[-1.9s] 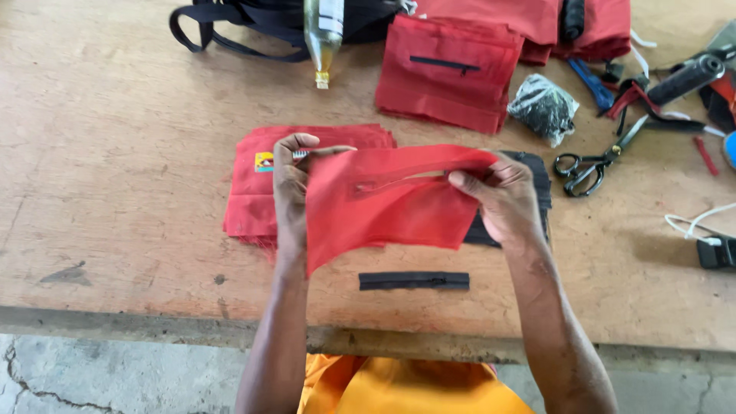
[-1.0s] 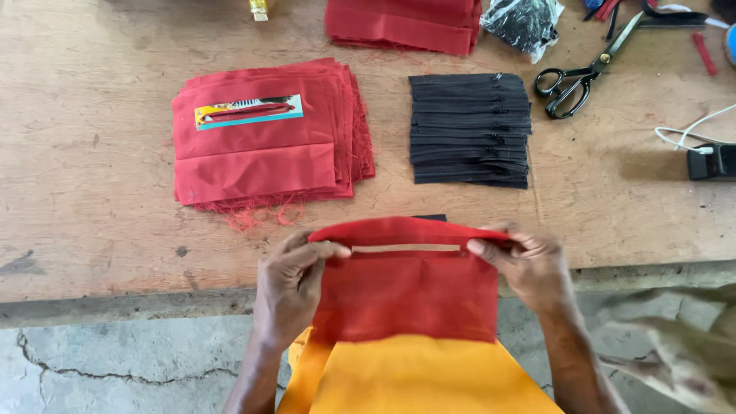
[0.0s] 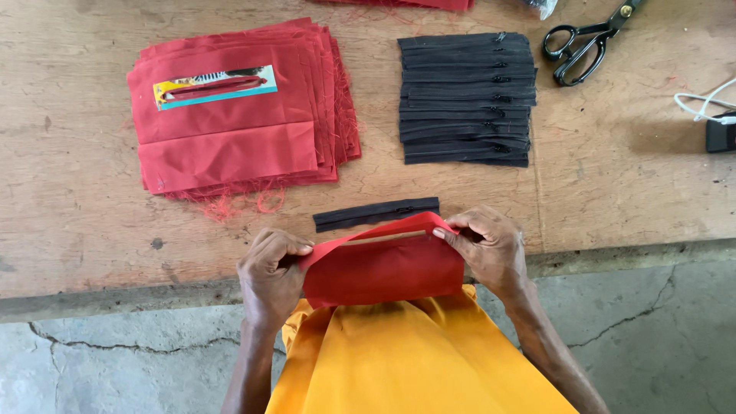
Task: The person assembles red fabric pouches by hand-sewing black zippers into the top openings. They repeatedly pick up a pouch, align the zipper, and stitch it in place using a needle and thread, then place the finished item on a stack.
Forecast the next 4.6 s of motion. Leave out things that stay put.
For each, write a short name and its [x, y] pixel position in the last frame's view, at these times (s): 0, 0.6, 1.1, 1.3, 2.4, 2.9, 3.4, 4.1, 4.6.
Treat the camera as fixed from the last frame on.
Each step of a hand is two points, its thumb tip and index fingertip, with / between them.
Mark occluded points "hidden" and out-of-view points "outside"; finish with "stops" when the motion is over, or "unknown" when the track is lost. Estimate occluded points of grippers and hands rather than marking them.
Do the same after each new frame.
red fabric pouch panel with slit: [383, 262] [380, 261] [379, 260] [381, 260] [377, 252] [376, 249] [376, 248] [374, 244] [370, 241]
left hand: [309, 254]/[302, 251] [318, 248]/[302, 242] [317, 249]/[307, 241] [321, 248]/[310, 238] [313, 234]/[298, 229] [313, 233]/[295, 232] [313, 231]/[298, 231] [322, 225]/[294, 206] [319, 220]/[298, 201]
right hand: [438, 235]/[449, 226] [436, 234]/[444, 226] [435, 233]/[443, 225] [436, 234]/[443, 226] [435, 220]/[444, 213] [432, 217]/[440, 210] [431, 216]/[440, 209] [428, 217]/[451, 220] [433, 223]/[444, 219]

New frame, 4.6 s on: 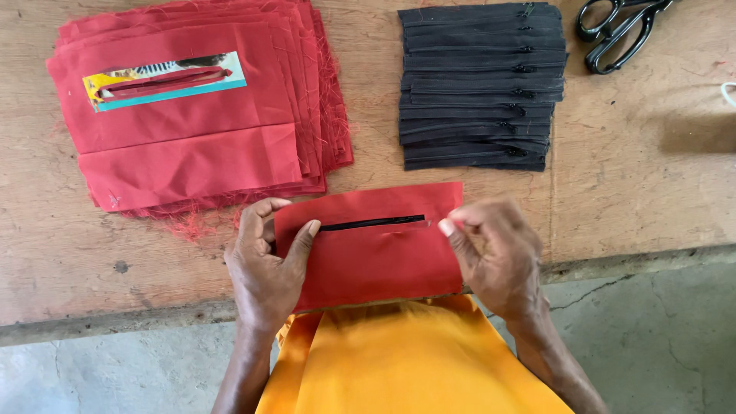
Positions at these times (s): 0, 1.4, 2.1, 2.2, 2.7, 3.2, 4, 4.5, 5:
red fabric pouch panel with slit: [374, 247] [372, 247] [384, 251] [386, 248] [383, 246] [381, 244] [376, 245] [386, 240] [402, 245]
left hand: [314, 223]/[287, 201] [319, 223]/[286, 198] [344, 241]/[334, 227] [341, 229]/[335, 223] [351, 222]/[330, 194] [349, 213]/[333, 208] [350, 225]/[337, 211] [357, 220]/[340, 212] [370, 220]/[363, 210]
right hand: [446, 222]/[459, 219] [411, 227]/[411, 215] [421, 227]/[425, 204] [425, 228]/[430, 203] [428, 227]/[432, 205] [414, 222]/[411, 215] [411, 238]/[414, 209] [428, 223]/[432, 211] [417, 200]/[402, 165]

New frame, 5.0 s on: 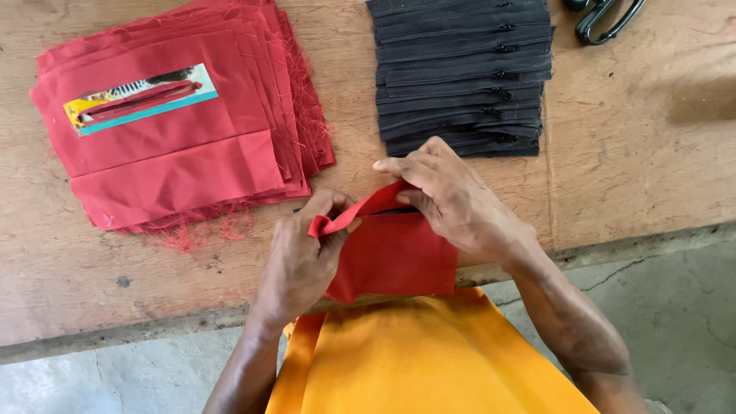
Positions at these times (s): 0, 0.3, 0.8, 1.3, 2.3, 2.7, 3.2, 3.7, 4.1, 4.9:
red fabric pouch panel with slit: [389, 244] [388, 245] [388, 234] [386, 231] [388, 244] [430, 345] [452, 318] [455, 317] [468, 321] [373, 274]
black zipper: [389, 210] [389, 210] [389, 210] [389, 210] [389, 210] [389, 210] [362, 224] [371, 222] [362, 222] [362, 222]
left hand: [354, 221]/[347, 211] [365, 216]/[346, 191] [360, 211]/[343, 187] [354, 206]/[335, 190] [362, 260]/[343, 228] [346, 262]/[352, 207] [401, 222]/[400, 214] [385, 226]/[381, 213] [397, 294]/[407, 267] [301, 256]/[292, 241]
right hand: [402, 196]/[381, 162] [406, 189]/[393, 163] [420, 216]/[421, 202] [416, 215]/[418, 203] [407, 203]/[400, 200] [509, 340]/[496, 340] [444, 272]/[417, 210] [446, 272]/[419, 210] [455, 301]/[444, 247] [446, 243]/[448, 232]

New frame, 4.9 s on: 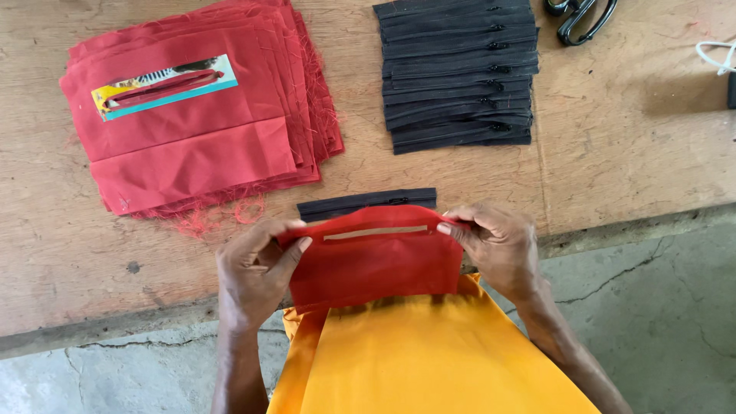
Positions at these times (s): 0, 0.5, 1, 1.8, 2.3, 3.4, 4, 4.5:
red fabric pouch panel with slit: [375, 259] [372, 262] [372, 258] [373, 254] [369, 244] [368, 236] stops
left hand: [306, 242]/[298, 226] [303, 241]/[289, 228] [302, 239]/[294, 228] [301, 237]/[294, 228] [296, 232]/[285, 223] [296, 230]/[273, 219] [306, 220]/[301, 203] [313, 224]/[300, 198]
right hand: [444, 229]/[446, 218] [442, 229]/[447, 221] [445, 226]/[450, 215] [439, 222]/[449, 209] [439, 210]/[447, 199] [437, 204]/[444, 196] [435, 206]/[443, 202] [436, 211]/[427, 202]

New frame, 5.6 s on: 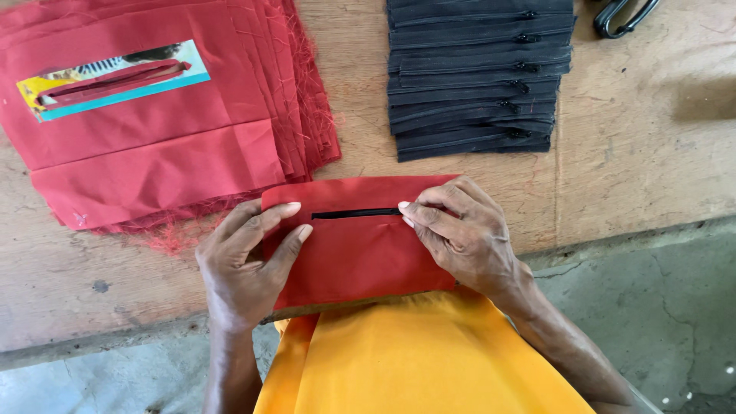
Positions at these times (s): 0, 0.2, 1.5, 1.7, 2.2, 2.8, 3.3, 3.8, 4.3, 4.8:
red fabric pouch panel with slit: [361, 243] [361, 243] [352, 244] [352, 245] [351, 243] [354, 243] [369, 242] [374, 266] [398, 238] [409, 250]
black zipper: [359, 213] [359, 213] [359, 213] [359, 213] [359, 213] [352, 201] [369, 196] [375, 206] [405, 171] [408, 176]
left hand: [305, 229]/[288, 202] [305, 230]/[290, 205] [291, 226]/[280, 210] [291, 224]/[282, 207] [290, 228]/[294, 205] [313, 229]/[312, 215] [336, 218]/[332, 216] [361, 235]/[358, 183] [397, 224]/[400, 195] [414, 233]/[419, 195]
right hand: [406, 217]/[404, 209] [400, 220]/[398, 212] [368, 223]/[366, 212] [368, 223]/[366, 212] [367, 219]/[363, 211] [390, 210]/[381, 192] [407, 212]/[408, 201] [425, 198]/[423, 192] [419, 218]/[431, 157] [430, 226]/[440, 172]

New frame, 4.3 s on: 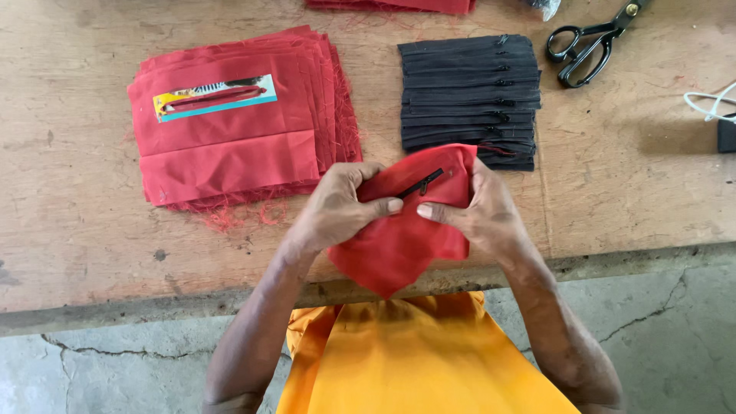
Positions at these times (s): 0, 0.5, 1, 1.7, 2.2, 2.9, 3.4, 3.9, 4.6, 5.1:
red fabric pouch panel with slit: [403, 224] [410, 231] [419, 243] [452, 296] [529, 371] [492, 256] outside outside outside outside
black zipper: [412, 189] [413, 191] hidden hidden [491, 317] [476, 205] outside outside outside outside
black zipper: hidden hidden hidden hidden hidden hidden hidden hidden [509, 28] outside
left hand: [400, 206]/[404, 189] [412, 207]/[416, 181] [401, 218]/[415, 196] [416, 259]/[433, 240] [404, 284]/[397, 272] [378, 195]/[383, 175] outside outside [498, 43]/[508, 10] [494, 41]/[490, 35]
right hand: [419, 210]/[428, 167] [424, 204]/[432, 166] [437, 212]/[432, 196] [464, 237]/[458, 224] [559, 267]/[573, 251] [531, 167]/[530, 154] outside outside [523, 34]/[529, 16] outside

